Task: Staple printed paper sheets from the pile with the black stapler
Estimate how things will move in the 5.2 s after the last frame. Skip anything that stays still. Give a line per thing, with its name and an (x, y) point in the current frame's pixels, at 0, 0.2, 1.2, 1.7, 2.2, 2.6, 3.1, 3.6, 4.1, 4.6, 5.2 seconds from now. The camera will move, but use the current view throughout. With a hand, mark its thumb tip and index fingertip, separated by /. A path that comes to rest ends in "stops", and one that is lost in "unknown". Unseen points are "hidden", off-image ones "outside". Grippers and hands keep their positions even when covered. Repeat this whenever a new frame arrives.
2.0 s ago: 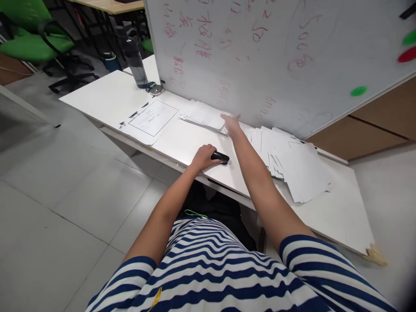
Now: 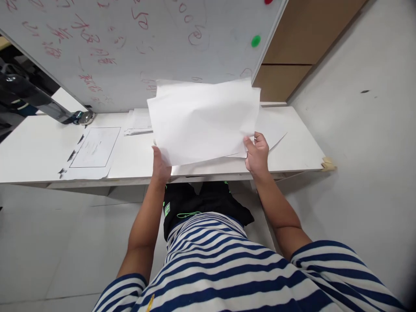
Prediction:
black stapler: (177, 155) (177, 155) (177, 155) (177, 155) (177, 155) (178, 155) (178, 155) (176, 156) (163, 158) (161, 157) (160, 155)
set of white paper sheets: (205, 121) (210, 127) (206, 150) (204, 157) (209, 155) (216, 154) (226, 178) (221, 180) (196, 180) stops
left hand: (158, 148)/(171, 142) (167, 146)/(167, 144) (176, 161)/(174, 160) (180, 162)/(177, 157) (182, 160)/(179, 157) (181, 157)/(180, 153) (178, 157)/(176, 152) (177, 160)/(176, 154) (165, 162)/(164, 156) (165, 138)/(165, 142) (175, 146)/(165, 137)
right hand: (246, 136)/(246, 126) (245, 141)/(246, 132) (230, 156)/(231, 153) (231, 160)/(228, 155) (231, 156)/(232, 153) (241, 163)/(243, 162) (246, 185)/(246, 184) (242, 188)/(242, 187) (217, 185)/(216, 184) stops

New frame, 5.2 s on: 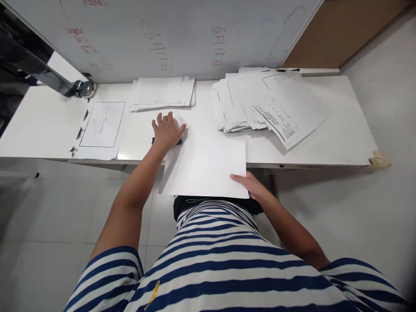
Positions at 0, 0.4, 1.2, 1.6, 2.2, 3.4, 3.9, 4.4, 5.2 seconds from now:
black stapler: (169, 141) (153, 155) (153, 155) (153, 155) (153, 155) (171, 146) (170, 146) (161, 150) (161, 150)
set of white paper sheets: (207, 167) (211, 168) (232, 157) (72, 116) hidden (97, 137) stops
set of printed paper sheets: (289, 110) (289, 110) (289, 110) (289, 110) (289, 110) (292, 91) (332, 65) hidden (242, 143)
left hand: (185, 127)/(175, 116) (169, 121)/(171, 119) (179, 163)/(184, 159) (69, 148)/(63, 146) unknown
right hand: (230, 177)/(228, 176) (236, 174)/(234, 173) (272, 163)/(266, 156) (255, 161)/(245, 154) (280, 141)/(282, 123) (261, 118)/(265, 113) (281, 109)/(273, 112) (309, 139)/(287, 130) (267, 138)/(270, 133)

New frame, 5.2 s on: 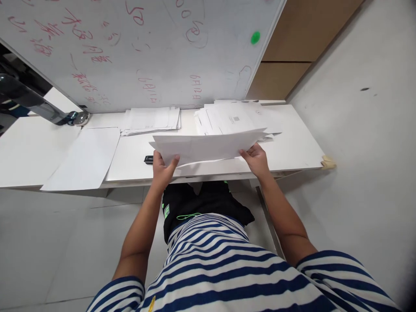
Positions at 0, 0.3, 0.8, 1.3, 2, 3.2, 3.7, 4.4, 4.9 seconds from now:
black stapler: (150, 159) (150, 159) (150, 159) (150, 159) (163, 159) stops
set of printed paper sheets: (208, 147) (204, 142) (208, 145) (215, 161) (209, 176) (202, 179) (216, 177) (139, 146) (105, 153)
left hand: (178, 156)/(167, 149) (173, 152)/(166, 148) (177, 156)/(175, 153) (171, 158)/(165, 145) (166, 163)/(164, 157) (176, 146)/(171, 145) (159, 152)/(163, 157) (157, 178)/(157, 169) unknown
right hand: (240, 149)/(243, 146) (237, 148)/(240, 144) (231, 156)/(235, 148) (240, 169)/(242, 163) (234, 179)/(234, 175) (225, 186)/(223, 186) (244, 177)/(245, 177) (175, 185)/(171, 174) (229, 168)/(234, 157)

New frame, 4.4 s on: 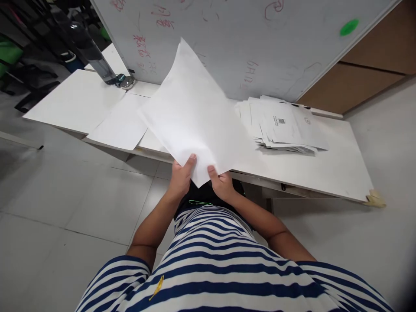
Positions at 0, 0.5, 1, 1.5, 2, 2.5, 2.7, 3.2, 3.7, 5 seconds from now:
set of printed paper sheets: (194, 117) (152, 118) (126, 119) stops
set of paper sheets with QR code: (289, 124) (289, 124) (289, 124) (289, 124) (289, 124) (289, 124) (294, 122) (298, 119) (297, 122) (291, 123)
right hand: (209, 167)/(205, 155) (261, 168)/(269, 159) (266, 176)/(273, 168) (275, 160)/(276, 152) (269, 141)/(274, 134) (279, 137)/(272, 137) (282, 134)/(276, 135) (298, 127)/(291, 134) (292, 128)/(287, 141) (272, 135)/(267, 135)

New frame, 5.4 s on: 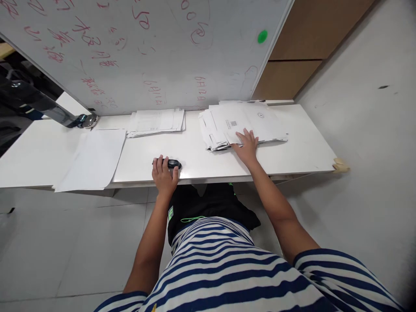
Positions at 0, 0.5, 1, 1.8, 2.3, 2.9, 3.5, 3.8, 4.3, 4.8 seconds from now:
set of paper sheets with QR code: (248, 122) (248, 122) (247, 121) (227, 139) (218, 120) (214, 132) (193, 119) (216, 146) (231, 174) (218, 174)
left hand: (176, 167)/(167, 157) (176, 167)/(167, 158) (177, 168)/(168, 158) (190, 148)/(187, 152) (189, 144)/(187, 145) (195, 148)/(194, 149) (187, 145)/(187, 146) (206, 164)/(204, 158) (168, 159)/(168, 156) (169, 160)/(170, 157)
right hand: (231, 143)/(234, 135) (235, 144)/(233, 136) (236, 132)/(235, 138) (291, 119)/(262, 107) (239, 137)/(239, 134) (229, 144)/(228, 142) (227, 163)/(224, 153) (232, 163)/(232, 162) (254, 179)/(254, 176) (242, 176)/(242, 174)

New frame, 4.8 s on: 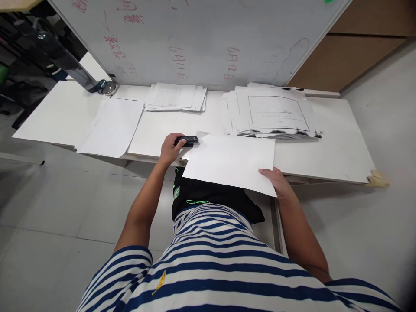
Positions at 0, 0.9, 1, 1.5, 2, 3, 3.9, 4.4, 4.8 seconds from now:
set of paper sheets with QR code: (231, 162) (223, 163) (224, 161) (221, 164) (249, 150) (220, 104) (113, 126) (105, 126) (106, 121)
left hand: (184, 139)/(184, 137) (211, 129)/(205, 121) (211, 131)/(205, 120) (186, 119)/(189, 114) (186, 141)/(182, 136) (188, 171)/(186, 151) (100, 140)/(92, 142) (99, 137)/(89, 141) (118, 137)/(99, 129)
right hand: (258, 169)/(257, 167) (247, 169)/(245, 169) (247, 169)/(245, 169) (244, 167)/(243, 167) (273, 142)/(274, 144) (232, 153)/(226, 145) (228, 168)/(223, 161) (241, 159)/(236, 153) (264, 137)/(263, 132)

